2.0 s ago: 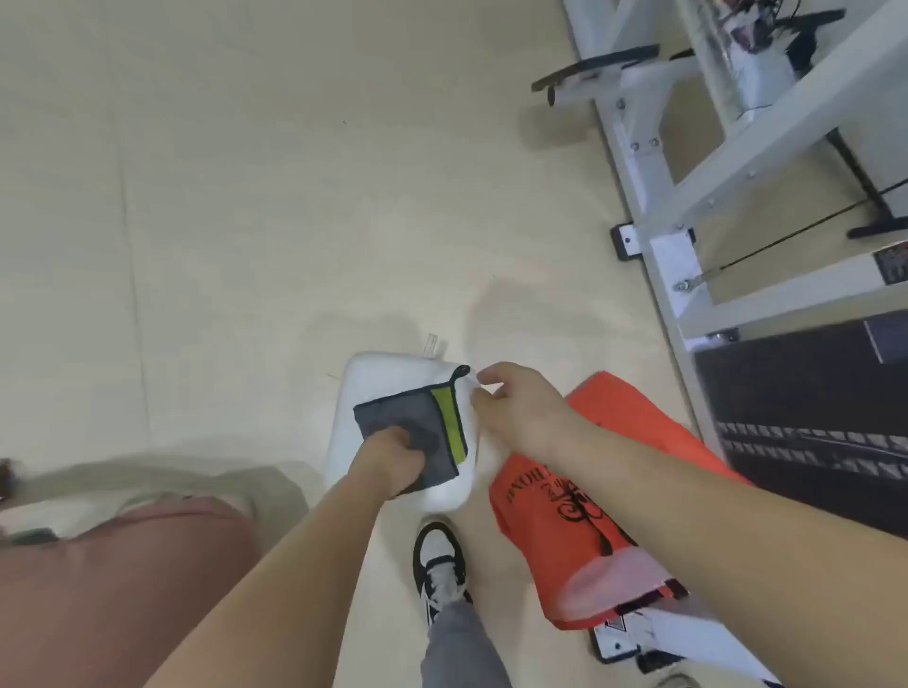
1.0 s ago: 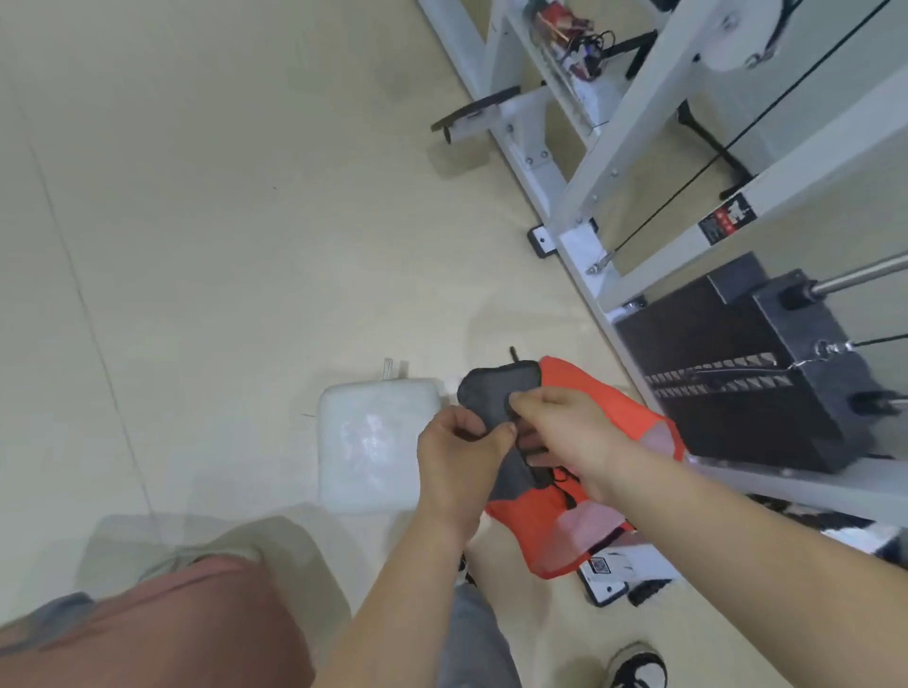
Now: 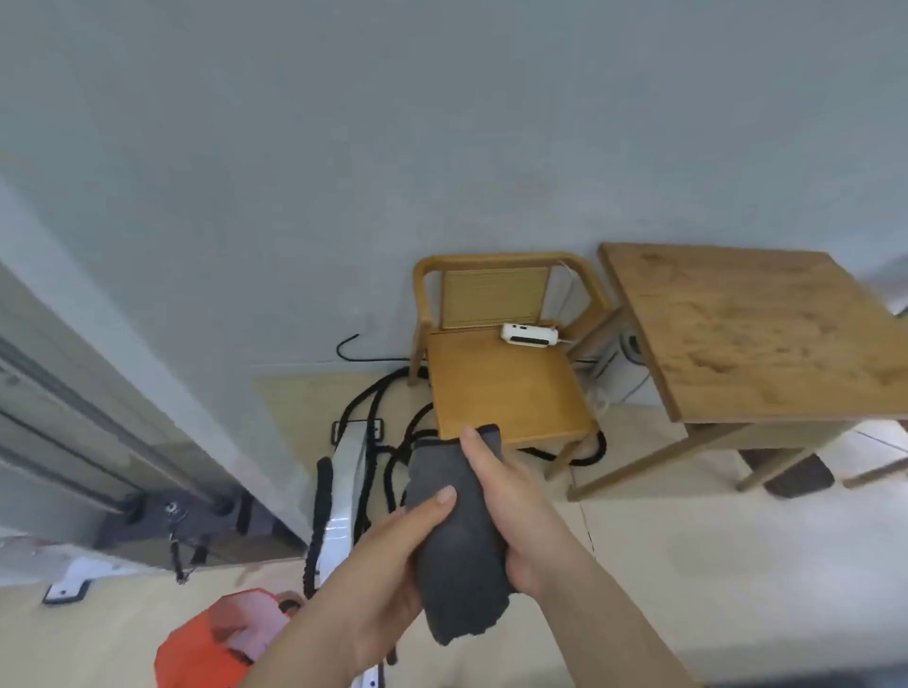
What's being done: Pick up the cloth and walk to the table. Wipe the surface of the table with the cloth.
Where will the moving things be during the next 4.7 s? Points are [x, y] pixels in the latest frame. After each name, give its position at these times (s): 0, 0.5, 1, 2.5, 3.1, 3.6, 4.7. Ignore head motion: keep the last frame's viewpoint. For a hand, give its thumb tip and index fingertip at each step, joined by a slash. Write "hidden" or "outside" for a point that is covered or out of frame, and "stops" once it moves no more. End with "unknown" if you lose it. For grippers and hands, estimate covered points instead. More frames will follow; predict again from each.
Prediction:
dark gray and green cloth: [458, 536] [711, 484] [767, 439] [705, 365] [745, 379] [713, 364] [761, 384]
left hand: [458, 493]/[470, 495] [739, 446]/[724, 450] [775, 404]/[763, 428] [734, 390]/[718, 356] [743, 405]/[754, 375] [715, 392]/[721, 357] [771, 413]/[776, 379]
right hand: [457, 429]/[440, 451] [736, 422]/[707, 433] [857, 418]/[836, 428] [789, 404]/[802, 374] [790, 403]/[798, 373] [789, 404]/[798, 372] [811, 398]/[812, 375]

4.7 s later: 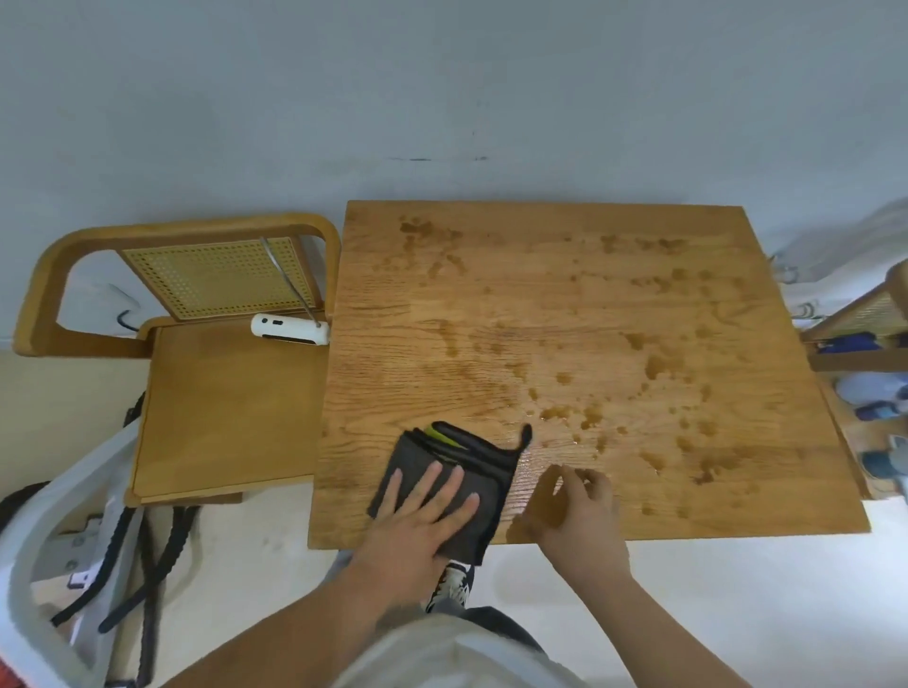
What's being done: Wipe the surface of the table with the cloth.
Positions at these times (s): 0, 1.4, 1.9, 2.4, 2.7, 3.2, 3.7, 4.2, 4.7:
dark gray and green cloth: [450, 489] [471, 476] [460, 453] [460, 451] [463, 441] [439, 389] [462, 353] [414, 412] [444, 359]
left hand: [446, 542]/[472, 485] [434, 513]/[479, 473] [466, 507]/[488, 450] [390, 480]/[403, 441] [354, 456]/[370, 417] [334, 388]/[358, 352] [334, 377]/[361, 330] [321, 375]/[360, 327] [325, 372]/[361, 331]
right hand: [524, 518]/[558, 464] [544, 544]/[574, 482] [507, 480]/[505, 461] [451, 481]/[467, 433] [420, 475]/[418, 431] [379, 409]/[408, 376] [405, 361]/[431, 335] [352, 437]/[381, 400] [387, 375]/[419, 343]

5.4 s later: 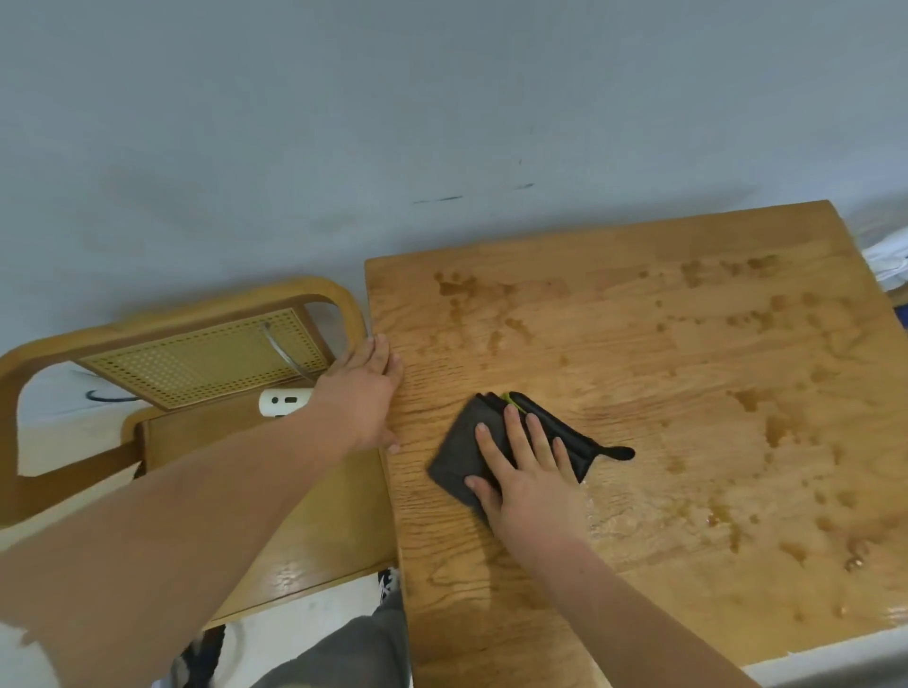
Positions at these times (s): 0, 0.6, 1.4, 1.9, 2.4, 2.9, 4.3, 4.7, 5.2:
dark gray and green cloth: [511, 455] [470, 412] [453, 331] [501, 285] [437, 313] [475, 269] [626, 607] [645, 586] [642, 517]
left hand: [400, 444]/[396, 346] [395, 432]/[395, 346] [395, 440]/[396, 357] [397, 438]/[393, 344] [397, 435]/[392, 344] [396, 440]/[390, 344] [565, 653]/[566, 586] [558, 673]/[563, 607] [576, 597]/[573, 525]
right hand: [474, 473]/[485, 421] [436, 449]/[441, 398] [423, 364]/[425, 319] [473, 290]/[485, 257] [402, 337]/[399, 297] [445, 280]/[450, 246] [589, 656]/[584, 586] [597, 613]/[612, 553] [610, 543]/[617, 486]

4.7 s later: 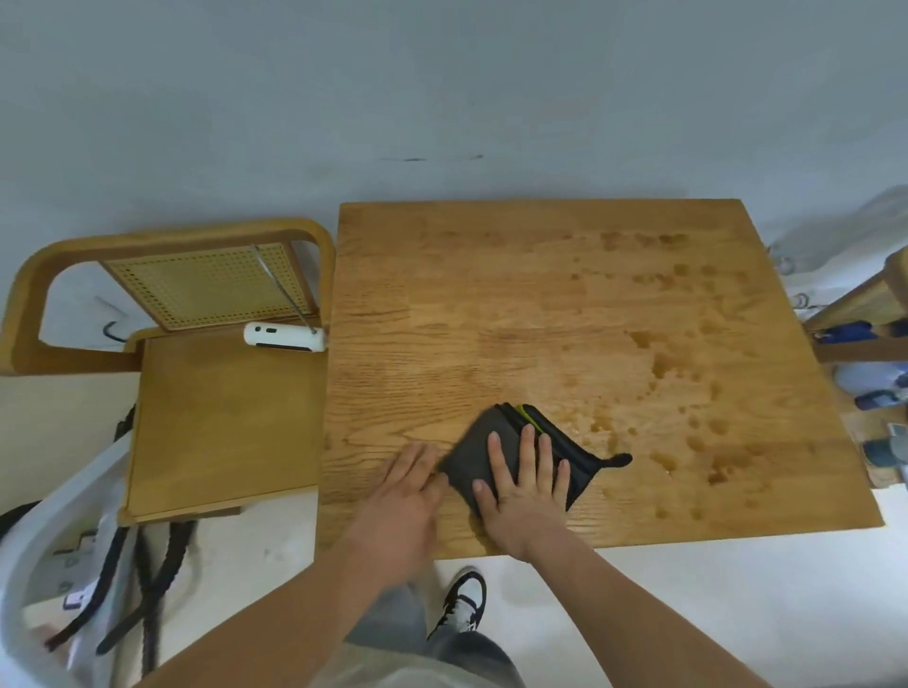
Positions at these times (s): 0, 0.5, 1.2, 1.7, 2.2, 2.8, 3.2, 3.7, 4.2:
dark gray and green cloth: [521, 460] [528, 408] [653, 466] [590, 480] [548, 461] [510, 439] [597, 470] [686, 477] [721, 455]
left hand: [430, 507]/[447, 465] [458, 455]/[466, 402] [545, 505]/[537, 453] [555, 529]/[545, 473] [568, 491]/[577, 445] [534, 464]/[533, 424] [616, 495]/[612, 457] [718, 495]/[692, 456] [752, 468]/[724, 431]
right hand: [478, 477]/[498, 432] [498, 425]/[512, 384] [636, 495]/[634, 448] [567, 522]/[550, 467] [651, 515]/[627, 496] [641, 495]/[618, 474] [724, 475]/[710, 466] [844, 512]/[852, 457] [839, 508]/[850, 440]

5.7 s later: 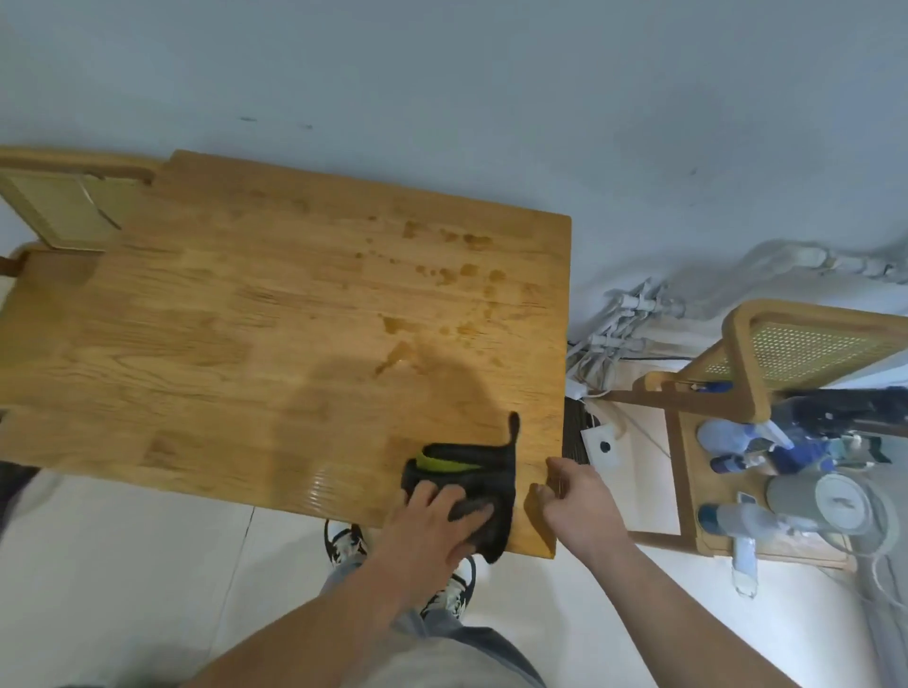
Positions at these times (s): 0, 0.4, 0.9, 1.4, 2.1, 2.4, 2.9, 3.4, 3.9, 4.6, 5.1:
dark gray and green cloth: [463, 495] [396, 471] [344, 405] [358, 326] [438, 374] [431, 350] [519, 374] [544, 433] [472, 410] [513, 323] [544, 285]
left hand: [474, 542]/[489, 506] [409, 514]/[422, 482] [329, 429]/[355, 413] [368, 345]/[382, 323] [421, 399]/[450, 382] [438, 383]/[454, 356] [516, 401]/[538, 381] [533, 459]/[560, 451] [451, 429]/[479, 423] [512, 344]/[535, 329] [540, 301]/[560, 291]
right hand: [540, 485]/[548, 460] [482, 460]/[510, 403] [470, 432]/[528, 357] [473, 434]/[525, 359] [474, 436]/[524, 359] [471, 433]/[525, 360] [578, 404]/[559, 414] [605, 418]/[586, 440] [519, 407]/[531, 393] [510, 381]/[570, 327] [510, 380]/[573, 325]

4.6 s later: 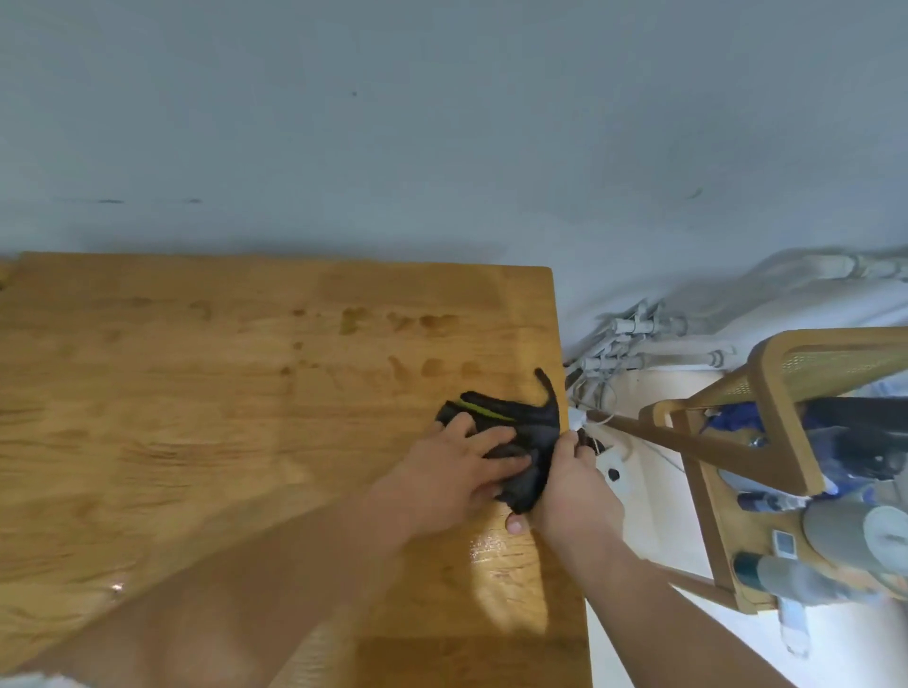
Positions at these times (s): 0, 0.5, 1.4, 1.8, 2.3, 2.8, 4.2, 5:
dark gray and green cloth: [504, 445] [535, 380] [395, 384] [433, 430] [466, 420] [524, 305] [486, 429] [312, 325]
left hand: [506, 480]/[533, 449] [533, 406]/[556, 383] [410, 423]/[418, 390] [453, 463]/[459, 422] [488, 459]/[498, 414] [531, 334]/[549, 306] [485, 459]/[503, 428] [322, 357]/[333, 327]
right hand: [510, 519]/[576, 428] [510, 515]/[578, 424] [510, 523]/[582, 426] [510, 521]/[578, 427] [525, 479]/[565, 421] [534, 457]/[577, 371] [560, 423]/[559, 433] [371, 393]/[381, 317]

